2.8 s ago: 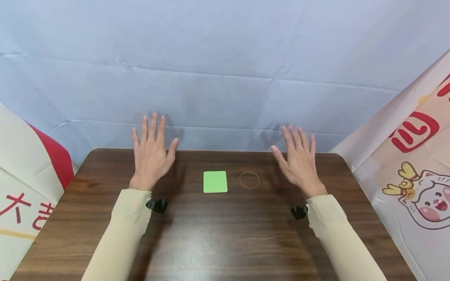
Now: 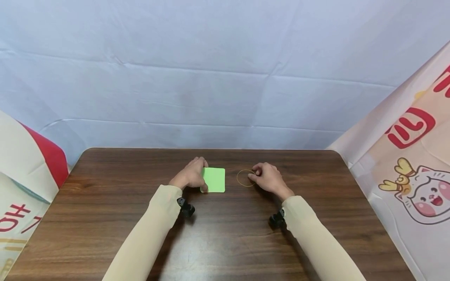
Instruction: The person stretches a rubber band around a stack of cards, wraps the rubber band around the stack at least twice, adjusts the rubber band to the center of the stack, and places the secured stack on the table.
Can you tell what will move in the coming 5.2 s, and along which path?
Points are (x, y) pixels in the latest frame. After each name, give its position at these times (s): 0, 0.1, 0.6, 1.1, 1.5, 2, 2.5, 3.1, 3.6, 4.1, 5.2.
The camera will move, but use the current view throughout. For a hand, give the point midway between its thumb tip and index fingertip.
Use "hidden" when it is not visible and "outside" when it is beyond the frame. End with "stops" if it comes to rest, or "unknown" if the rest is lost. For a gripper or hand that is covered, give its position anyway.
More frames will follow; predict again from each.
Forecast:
stack of green square cards: (214, 180) (214, 180) (214, 178) (214, 179) (214, 180) (214, 181) (214, 181) (214, 181) (214, 181) (214, 181) (215, 168)
yellow rubber band: (246, 178) (246, 178) (246, 178) (246, 179) (246, 178) (246, 179) (247, 180) (247, 181) (249, 181) (252, 177) (256, 164)
left hand: (213, 178) (213, 178) (212, 173) (213, 176) (212, 177) (212, 178) (213, 178) (213, 179) (213, 180) (214, 180) (214, 169)
right hand: (256, 172) (256, 172) (256, 172) (258, 174) (259, 172) (258, 174) (255, 176) (254, 180) (254, 177) (258, 173) (259, 162)

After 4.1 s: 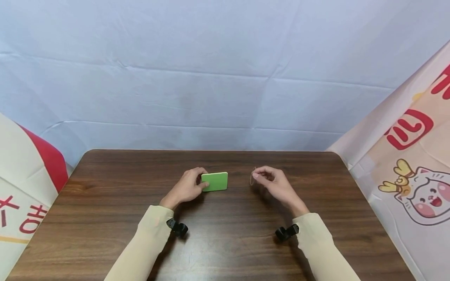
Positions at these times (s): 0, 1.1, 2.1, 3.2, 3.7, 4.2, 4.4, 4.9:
stack of green square cards: (214, 182) (216, 170) (221, 171) (226, 173) (219, 160) (211, 156) (209, 154) (208, 150)
yellow rubber band: (252, 179) (256, 166) (240, 174) (234, 176) (228, 174) (223, 174) (223, 171) (223, 162)
left hand: (214, 181) (215, 170) (221, 169) (226, 171) (218, 159) (211, 157) (209, 156) (207, 150)
right hand: (258, 174) (259, 164) (240, 174) (236, 178) (231, 198) (229, 199) (229, 188) (233, 175)

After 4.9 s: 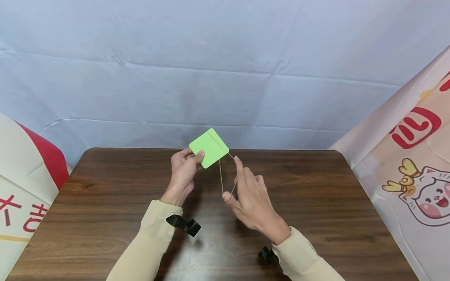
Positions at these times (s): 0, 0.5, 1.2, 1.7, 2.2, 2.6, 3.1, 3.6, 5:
stack of green square cards: (209, 148) (210, 147) (214, 157) (222, 175) (224, 183) (225, 181) (225, 178) (224, 174) (227, 169)
yellow rubber band: (224, 162) (222, 158) (222, 168) (231, 180) (233, 186) (233, 185) (231, 182) (230, 175) (234, 169)
left hand: (208, 149) (210, 147) (214, 155) (220, 171) (224, 179) (225, 178) (225, 176) (221, 173) (223, 170)

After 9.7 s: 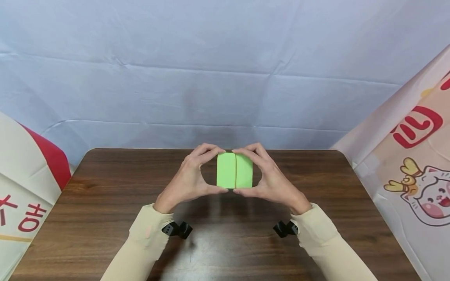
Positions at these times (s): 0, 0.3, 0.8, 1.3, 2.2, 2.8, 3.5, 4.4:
stack of green square cards: (235, 170) (234, 170) (234, 171) (235, 171) (230, 172) (223, 181) (219, 185) (218, 176)
yellow rubber band: (236, 170) (235, 170) (235, 171) (235, 171) (231, 172) (224, 181) (220, 185) (218, 176)
left hand: (232, 173) (233, 172) (231, 174) (232, 174) (227, 175) (220, 182) (218, 185) (218, 176)
right hand: (238, 172) (238, 171) (237, 173) (239, 173) (242, 174) (233, 183) (229, 185) (227, 177)

